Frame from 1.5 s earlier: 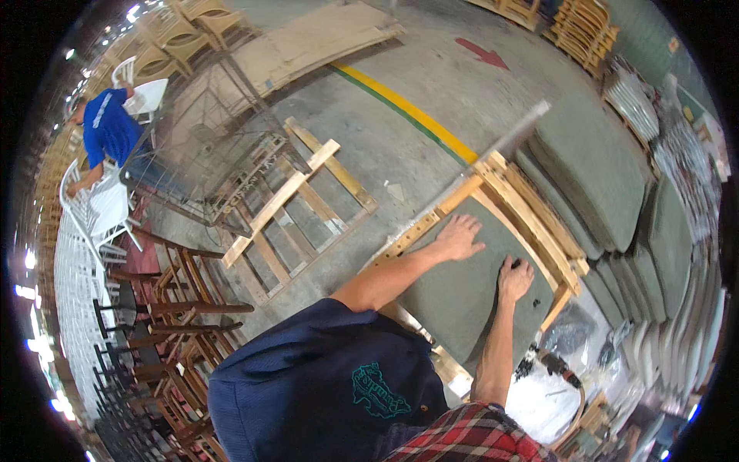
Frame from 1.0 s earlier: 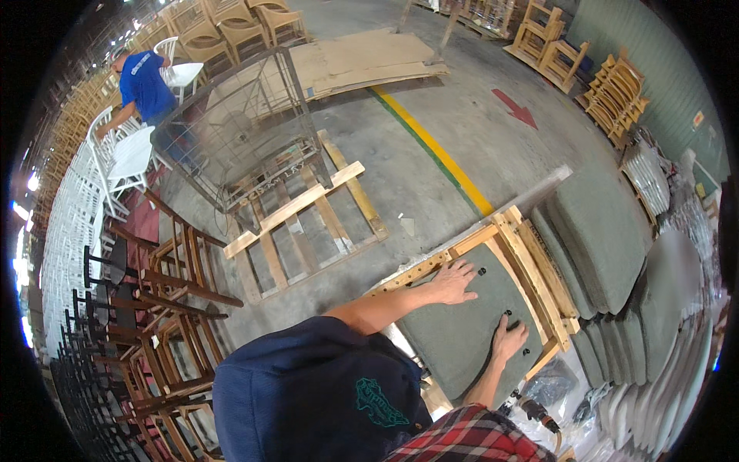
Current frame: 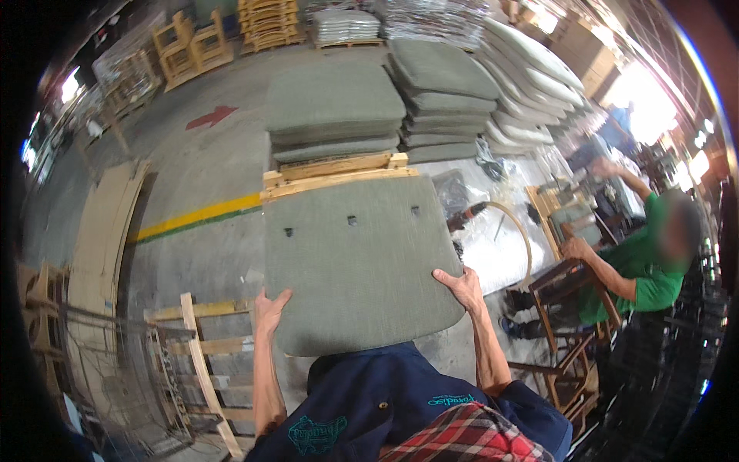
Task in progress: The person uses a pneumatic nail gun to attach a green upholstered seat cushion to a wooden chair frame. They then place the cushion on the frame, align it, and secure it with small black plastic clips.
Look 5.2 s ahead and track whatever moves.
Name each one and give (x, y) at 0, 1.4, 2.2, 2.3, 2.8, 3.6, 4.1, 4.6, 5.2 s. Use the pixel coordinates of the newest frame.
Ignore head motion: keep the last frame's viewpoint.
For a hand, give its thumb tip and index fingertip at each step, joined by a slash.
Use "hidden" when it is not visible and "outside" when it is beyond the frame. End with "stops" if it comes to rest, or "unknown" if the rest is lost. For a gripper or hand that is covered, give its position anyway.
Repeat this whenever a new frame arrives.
green seat cushion with three black clips: (358, 268) (412, 432) (343, 375) (370, 371) (521, 365) (591, 329) (602, 300) (594, 262) (573, 249)
left hand: (287, 288)/(272, 284) (262, 436)/(263, 420) (201, 380)/(205, 355) (213, 374)/(216, 343) (464, 294)/(466, 293) (599, 260)/(576, 275) (610, 242)/(591, 252) (613, 243)/(602, 235) (557, 268)/(541, 278)
right hand: (438, 274)/(451, 271) (469, 320)/(439, 342) (489, 380)/(470, 359) (503, 384)/(484, 361) (555, 420)/(548, 398) (592, 413)/(585, 402) (613, 364)/(600, 359) (596, 291)/(584, 291) (573, 281)/(552, 291)

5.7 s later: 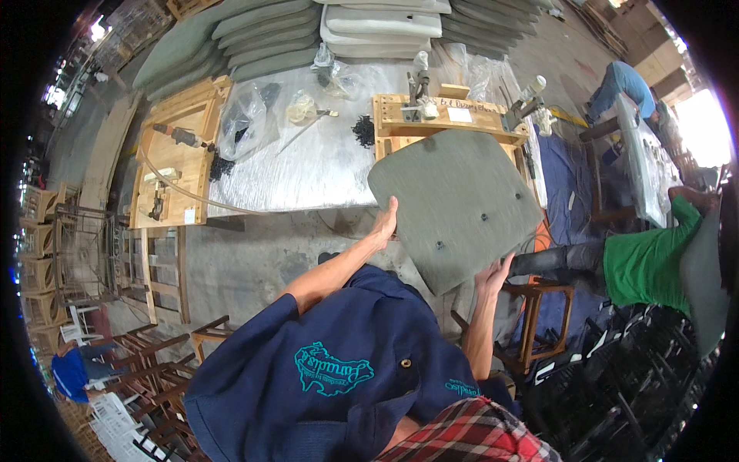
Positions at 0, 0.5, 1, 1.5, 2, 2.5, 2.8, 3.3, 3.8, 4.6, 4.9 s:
green seat cushion with three black clips: (455, 206) (472, 210) (463, 182) (468, 182) (470, 178) (469, 173) (465, 165) (456, 162) (447, 166) stops
left hand: (394, 194)/(397, 208) (412, 175)/(408, 191) (442, 192)/(424, 162) (441, 203)/(427, 171) (444, 211)/(422, 189) (446, 209)/(428, 190) (440, 196)/(424, 175) (442, 188)/(425, 168) (416, 267)/(403, 258) (297, 343)/(298, 346) (335, 357)/(339, 356)
right hand: (508, 253)/(491, 241) (506, 245)/(494, 247) (490, 214)/(476, 227) (522, 233)/(538, 241) (507, 203)/(518, 194) (499, 199)/(509, 190) (493, 188)/(504, 179) (492, 178)/(502, 170) (497, 176)/(503, 166) (368, 241)/(370, 237) (299, 234)/(304, 231)

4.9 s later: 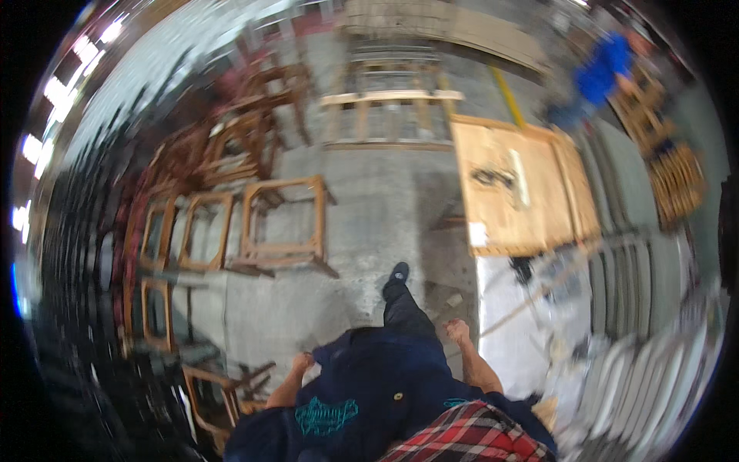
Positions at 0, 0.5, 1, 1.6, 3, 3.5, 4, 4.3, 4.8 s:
left hand: (314, 354)/(314, 355) (356, 311)/(356, 313) (359, 243)/(355, 249) (311, 188)/(311, 199) (353, 259)/(360, 265) (369, 238)/(378, 241) (372, 223)/(381, 225) (344, 134)/(347, 130) (385, 144)/(384, 144)
right hand: (441, 326)/(443, 326) (432, 249)/(436, 249) (443, 235)/(447, 238) (391, 136)/(396, 138) (300, 178)/(296, 179) (294, 195)/(290, 195) (279, 227)/(276, 232) (278, 250)/(275, 254) (348, 219)/(346, 228)

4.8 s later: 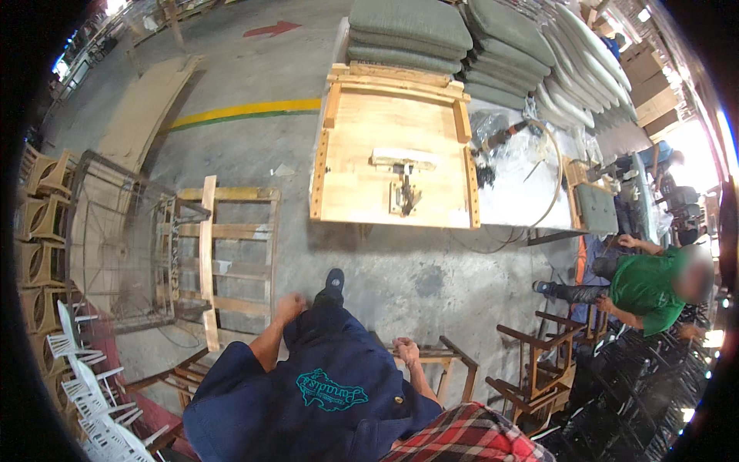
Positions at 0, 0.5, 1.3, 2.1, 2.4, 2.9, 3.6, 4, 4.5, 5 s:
plain green seat cushion: (508, 32) (508, 32) (493, 24) (514, 28) (468, 13) (459, 16) (489, 109) (436, 125) (396, 158) (409, 152)
left hand: (297, 300)/(292, 300) (338, 153)/(316, 147) (324, 160)/(310, 164) (335, 152)/(323, 156) (328, 155)/(311, 160) (369, 116)/(363, 117) (412, 125)/(449, 129) (342, 141)/(359, 150) (338, 168)/(343, 176) (334, 164)/(335, 184)
right hand: (391, 338)/(394, 339) (427, 219)/(435, 211) (480, 38)/(484, 33) (508, 39)/(507, 37) (475, 21)/(473, 17) (446, 6)/outside (529, 41)/(525, 20) (537, 64)/(539, 67) (449, 124)/(463, 127) (452, 183)/(461, 193)

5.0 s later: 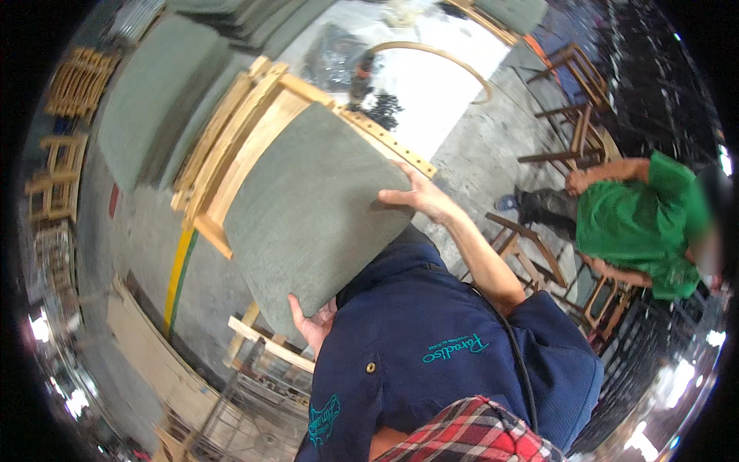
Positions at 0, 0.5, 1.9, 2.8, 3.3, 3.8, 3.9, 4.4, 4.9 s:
plain green seat cushion: (314, 217) (315, 213) (280, 184) (287, 180) (285, 182) (282, 182) (281, 180) (285, 181) (287, 178)
left hand: (287, 295)/(303, 284) (283, 292)/(299, 283) (271, 261)/(292, 257) (308, 239)/(310, 236) (311, 236)/(309, 230) (322, 227)/(304, 227) (320, 225)/(303, 226) (313, 234)/(306, 233) (296, 235)/(287, 237)
right hand: (379, 194)/(394, 161) (374, 193)/(389, 161) (353, 116)/(362, 114) (352, 168)/(348, 165) (348, 169)/(347, 158) (351, 142)/(348, 136) (347, 139)/(344, 133) (351, 152)/(352, 150) (330, 236)/(338, 250)

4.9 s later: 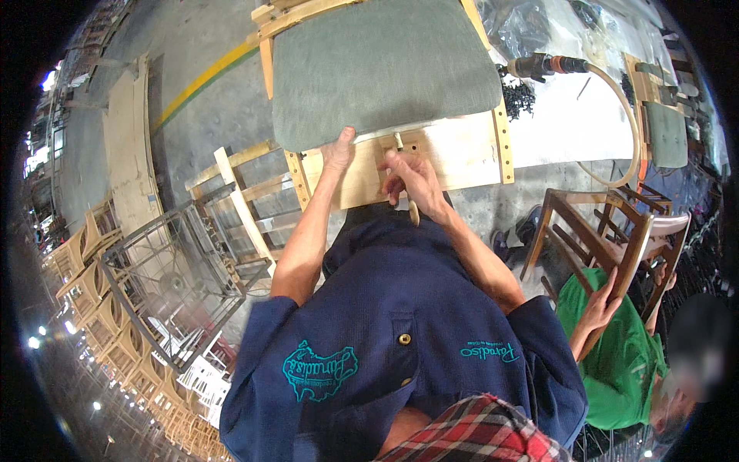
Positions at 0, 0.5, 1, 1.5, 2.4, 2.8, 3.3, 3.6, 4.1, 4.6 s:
plain green seat cushion: (385, 72) (385, 68) (370, 67) (368, 62) (367, 65) (365, 61) (374, 59) stops
left hand: (352, 126)/(337, 120) (375, 119)/(370, 131) (383, 120)/(375, 132) (390, 122)/(374, 141) (374, 86)/(342, 63) (372, 81)/(341, 57) (370, 86)/(343, 60) (370, 88)/(343, 62) (372, 85)/(342, 62) (415, 94)/(385, 64)
right hand: (389, 154)/(382, 171) (391, 189)/(396, 184) (404, 134)/(401, 97) (401, 127)/(383, 74) (383, 87)/(390, 46) unknown

